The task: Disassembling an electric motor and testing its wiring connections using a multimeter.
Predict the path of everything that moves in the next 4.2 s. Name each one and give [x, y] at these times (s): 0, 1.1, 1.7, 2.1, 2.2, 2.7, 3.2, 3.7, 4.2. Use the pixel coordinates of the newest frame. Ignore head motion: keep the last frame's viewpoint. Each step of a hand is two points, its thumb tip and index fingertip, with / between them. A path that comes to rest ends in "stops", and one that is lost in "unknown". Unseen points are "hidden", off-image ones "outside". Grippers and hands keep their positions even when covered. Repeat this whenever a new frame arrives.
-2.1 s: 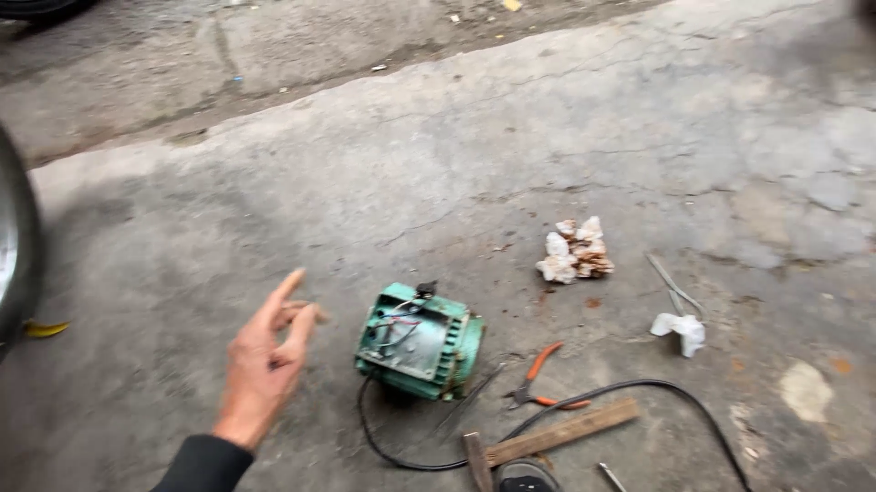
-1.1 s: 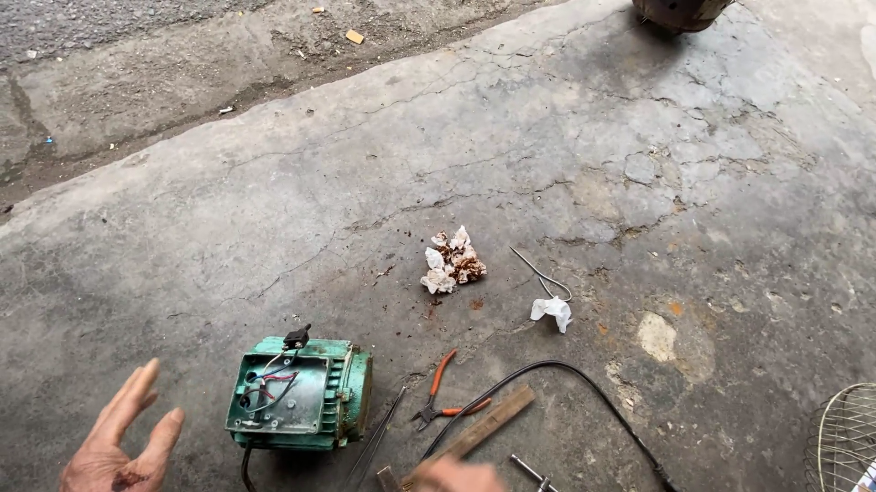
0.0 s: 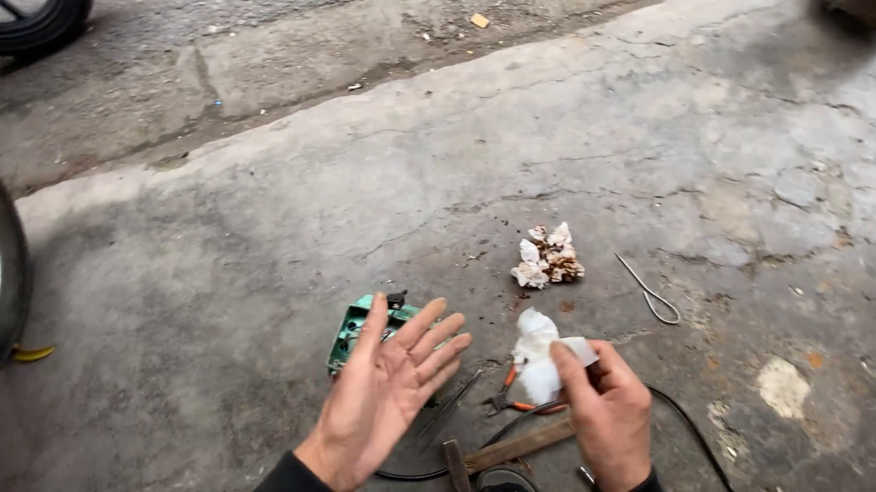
white tissue: [541, 355] [435, 395] [468, 354] [441, 333] [432, 342] [412, 446] [429, 372] [443, 381] [369, 361]
left hand: [378, 298]/[442, 304] [436, 369]/[448, 373] [396, 398]/[413, 377] [298, 375]/[289, 364] [294, 386]/[284, 380] [318, 428]/[304, 424] [321, 425]/[307, 418] [334, 389]/[322, 373] [291, 399]/[287, 379]
right hand: [556, 354]/[561, 360] [447, 415]/[447, 388] [474, 357]/[481, 342] [442, 329]/[445, 329] [444, 343]/[445, 341] [430, 444]/[430, 431] [430, 390]/[429, 396] [451, 391]/[448, 379] [383, 376]/[379, 366]

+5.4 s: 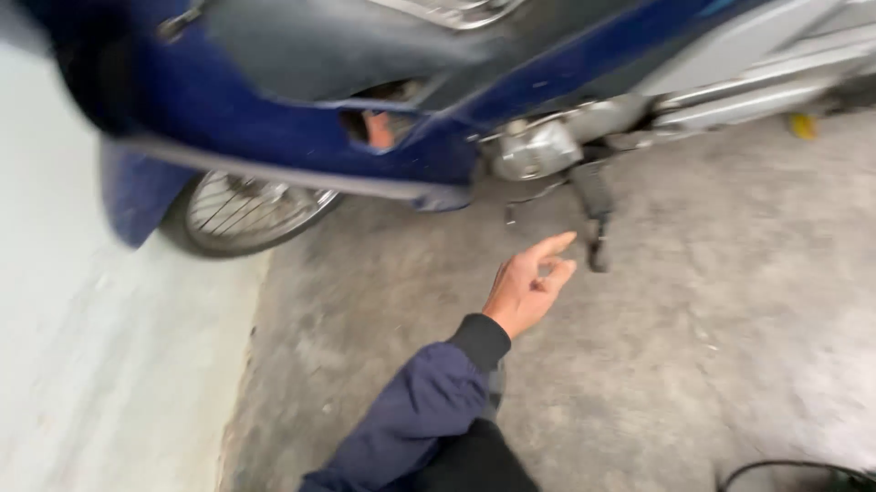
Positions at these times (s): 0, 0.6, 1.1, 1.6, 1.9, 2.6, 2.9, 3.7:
left hand: [569, 270]/[570, 243] [449, 354]/[443, 340] [700, 321]/[720, 293] outside outside unknown

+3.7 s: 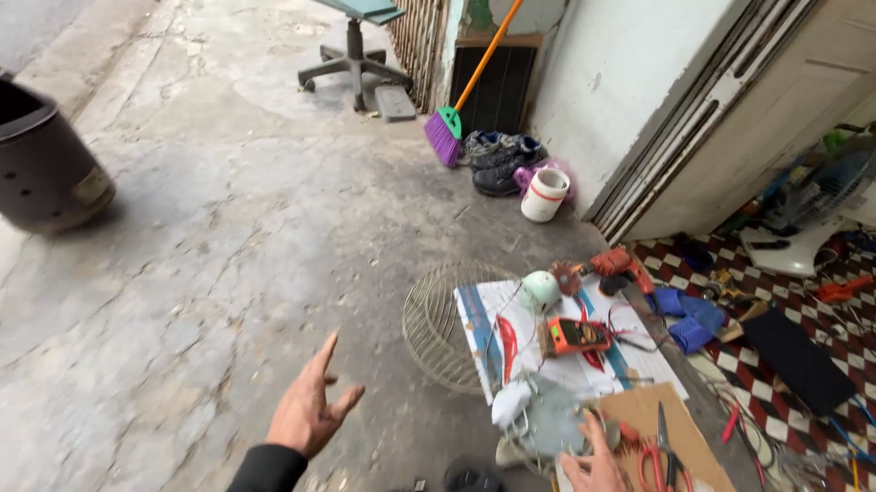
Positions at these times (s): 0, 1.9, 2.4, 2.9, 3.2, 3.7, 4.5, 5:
pink plastic bag: [545, 175] [545, 175] [545, 175] [548, 182] [533, 178] [436, 197] [251, 457] outside
right hand: [561, 447]/[588, 412] [556, 122]/[563, 117] [546, 208]/[550, 205] [552, 180]/[552, 181] [544, 173]/[546, 178] [452, 171]/[448, 172] [252, 450]/[257, 448] outside

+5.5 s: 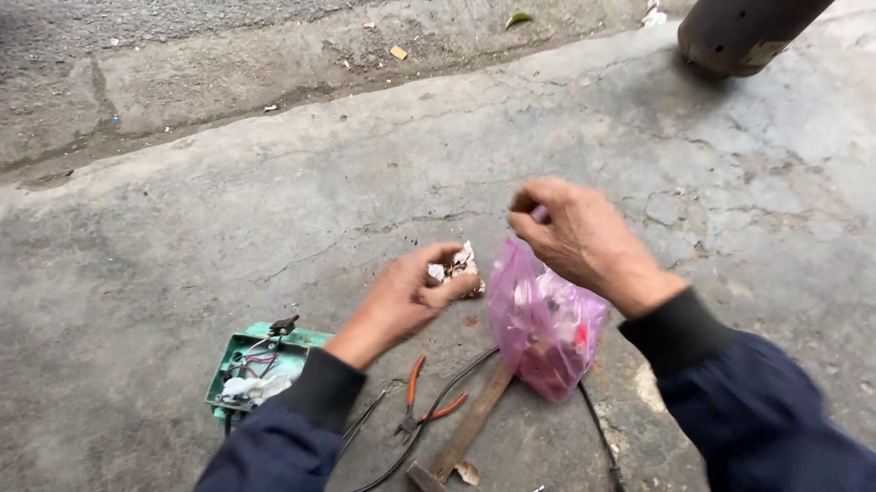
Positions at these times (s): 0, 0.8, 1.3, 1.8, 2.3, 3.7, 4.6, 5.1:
wad of stained tissues: [458, 268] [458, 268] [458, 268] [458, 268] [443, 287] hidden [271, 256] [265, 257]
pink plastic bag: [545, 321] [618, 246] [346, 265] [330, 246] [337, 249] [278, 269] [262, 264] [271, 267]
left hand: [482, 278]/[464, 248] [594, 213]/[593, 231] [290, 318]/[305, 313] [318, 320]/[320, 293] [319, 315]/[300, 290] [208, 302]/[127, 288] [248, 316]/[179, 288] [251, 330]/[184, 298]
right hand: [508, 217]/[517, 220] [620, 277]/[618, 292] [430, 297]/[422, 294] [433, 285]/[460, 239] [444, 283]/[442, 274] [445, 335]/[447, 333] [432, 315]/[436, 313] [294, 261]/[287, 250]

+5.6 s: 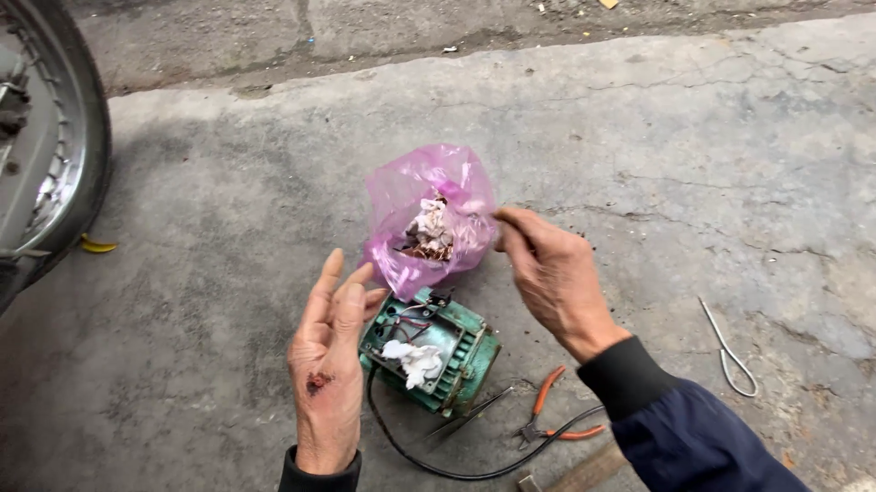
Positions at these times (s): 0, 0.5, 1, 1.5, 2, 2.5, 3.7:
white tissue: [413, 361] [412, 370] [523, 471] [561, 487] [508, 484] [457, 450] outside
pink plastic bag: [430, 219] [400, 223] stops
orange-handled pliers: [550, 417] [550, 417] [550, 417] [550, 417] [550, 417] [542, 409] [705, 366]
metal wire loop: [728, 350] [728, 350] [728, 350] [728, 350] [728, 350] [728, 350] [700, 330]
metal tweezers: [475, 411] [475, 411] [475, 411] [475, 411] [475, 411] [473, 406] [535, 474]
left hand: [352, 293]/[336, 254] [413, 376]/[394, 342] outside/[535, 484] [524, 450]/[560, 452] outside/[509, 456] [465, 444]/[455, 415] [512, 491]/[510, 487]
right hand: [500, 230]/[489, 219] [564, 386]/[558, 341] [534, 459]/[518, 439] outside/[540, 490] outside/[502, 470] [545, 441]/[541, 433] [705, 354]/[722, 362]

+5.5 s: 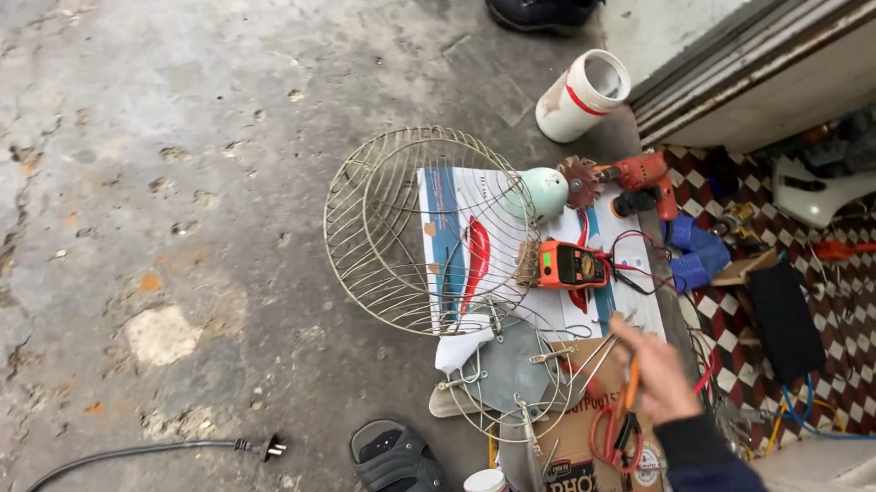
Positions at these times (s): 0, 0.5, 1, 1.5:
white tissue: hidden [223, 398] [444, 355] [408, 302]
orange-handled pliers: [630, 385] [601, 372] [601, 372] hidden
metal wire loop: [591, 366] [607, 322] [622, 320] [622, 320]
metal tweezers: hidden [293, 387] [548, 377] hidden
right hand: [609, 323]/[607, 337] [610, 328]/[633, 319] [527, 373]/[520, 369] [585, 361]/[588, 348]

